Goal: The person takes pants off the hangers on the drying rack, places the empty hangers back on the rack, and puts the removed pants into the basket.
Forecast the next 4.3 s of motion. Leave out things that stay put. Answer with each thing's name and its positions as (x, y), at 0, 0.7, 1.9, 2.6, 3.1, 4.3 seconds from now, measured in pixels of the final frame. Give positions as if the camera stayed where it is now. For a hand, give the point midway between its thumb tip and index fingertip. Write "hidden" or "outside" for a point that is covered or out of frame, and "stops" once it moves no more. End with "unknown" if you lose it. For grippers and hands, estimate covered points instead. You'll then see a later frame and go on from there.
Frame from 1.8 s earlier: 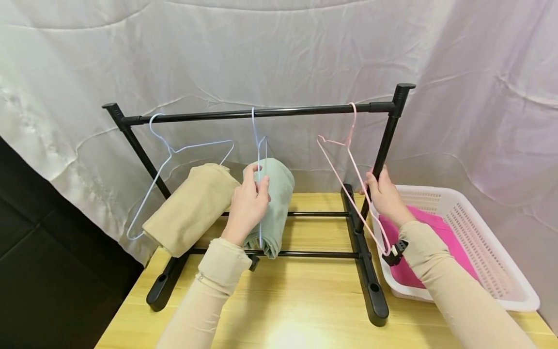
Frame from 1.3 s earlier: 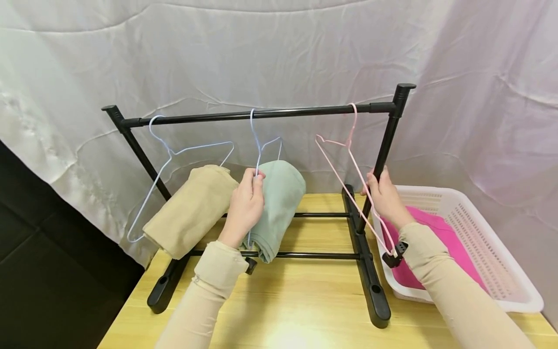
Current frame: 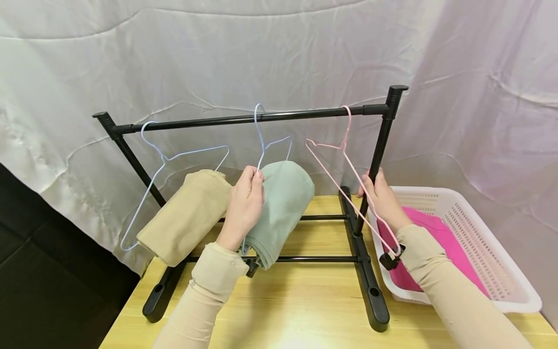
mint green folded pants: (282, 208) (283, 210) (288, 228) (287, 235) (283, 231) (276, 240)
light blue wire hanger: (262, 158) (264, 159) (274, 177) (272, 184) (268, 182) (254, 193)
left hand: (263, 177) (265, 181) (272, 202) (271, 208) (267, 207) (254, 214)
right hand: (365, 177) (365, 177) (358, 238) (311, 243) (295, 237) (285, 218)

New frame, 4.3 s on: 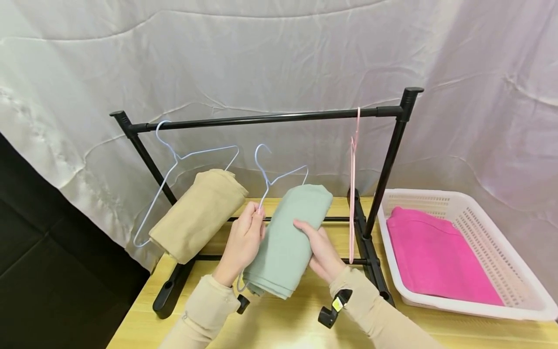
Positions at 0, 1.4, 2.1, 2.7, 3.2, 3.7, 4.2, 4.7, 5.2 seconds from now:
mint green folded pants: (287, 240) (277, 236) (277, 235) (278, 234) (281, 229) (289, 222) (302, 215) (333, 195) hidden
light blue wire hanger: (266, 193) (257, 202) (251, 204) (247, 207) (247, 202) (246, 191) (249, 197) (254, 214) hidden
left hand: (265, 214) (255, 221) (250, 222) (247, 226) (248, 228) (249, 231) stops
right hand: (296, 219) (282, 217) (286, 214) (287, 211) (293, 204) (305, 195) (317, 187) (345, 163) unknown

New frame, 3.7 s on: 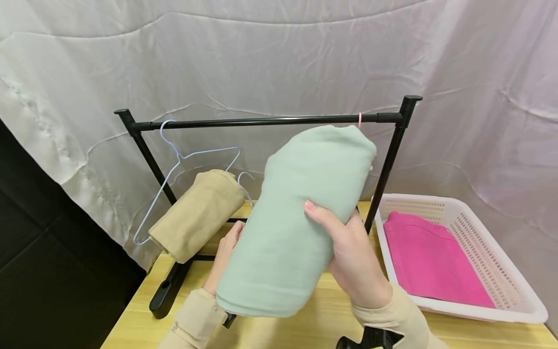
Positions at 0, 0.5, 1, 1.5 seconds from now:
mint green folded pants: (292, 221) (306, 215) (337, 195) hidden
light blue wire hanger: (247, 192) (250, 197) (254, 215) hidden
right hand: (308, 196) (321, 187) (349, 165) unknown

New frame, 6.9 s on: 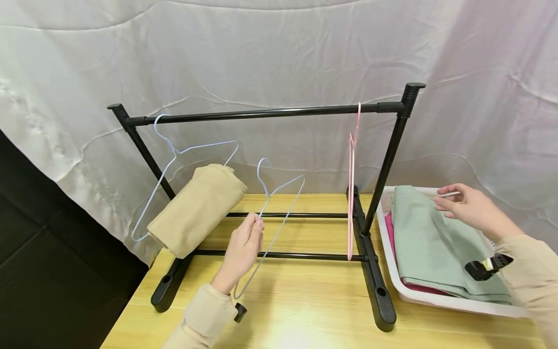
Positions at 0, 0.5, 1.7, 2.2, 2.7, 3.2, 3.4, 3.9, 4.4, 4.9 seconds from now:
light blue wire hanger: (269, 215) (271, 206) (276, 182) (275, 167) (284, 162) (284, 167) (283, 168) (286, 172) stops
left hand: (265, 225) (267, 216) (271, 191) (270, 176) (278, 168) (281, 171) (281, 174) (281, 179) (276, 184) (267, 192)
right hand: (437, 196) (399, 179) (379, 174) stops

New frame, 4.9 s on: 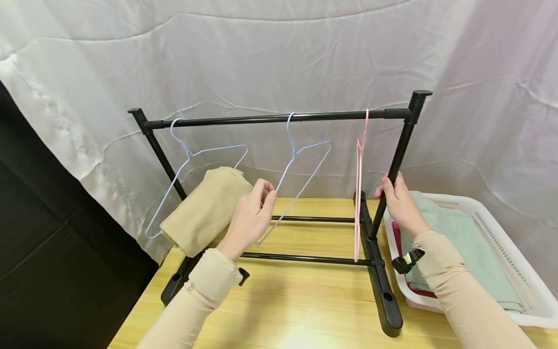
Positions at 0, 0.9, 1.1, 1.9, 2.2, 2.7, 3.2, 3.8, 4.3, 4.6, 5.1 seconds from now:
beige folded pants: (205, 209) (205, 209) (205, 209) (205, 209) (205, 209) (205, 209) (218, 207) (219, 208) (227, 202) (234, 204) (242, 210)
light blue wire hanger: (193, 170) (193, 170) (193, 170) (193, 170) (193, 170) (193, 168) (194, 167) (194, 169) (203, 162) (212, 163) (223, 166)
left hand: (277, 193) (254, 194) (246, 193) (206, 178) (189, 174) (177, 174) (180, 179) (186, 189) (192, 182) (199, 184) (210, 187)

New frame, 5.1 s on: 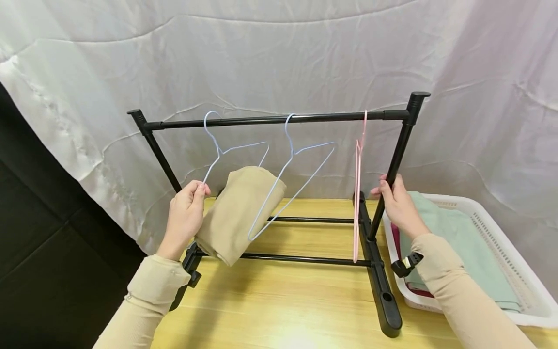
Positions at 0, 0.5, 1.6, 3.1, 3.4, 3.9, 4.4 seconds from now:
beige folded pants: (239, 213) (235, 213) (258, 250) (280, 257) stops
light blue wire hanger: (221, 168) (220, 166) (248, 198) (264, 208) (263, 209) (258, 212) (257, 218)
left hand: (209, 188) (207, 191) (235, 226) (252, 237) (251, 239) (245, 240) (245, 244)
right hand: (383, 181) (380, 219) (294, 243) (296, 231) (297, 232) (300, 232) (303, 231)

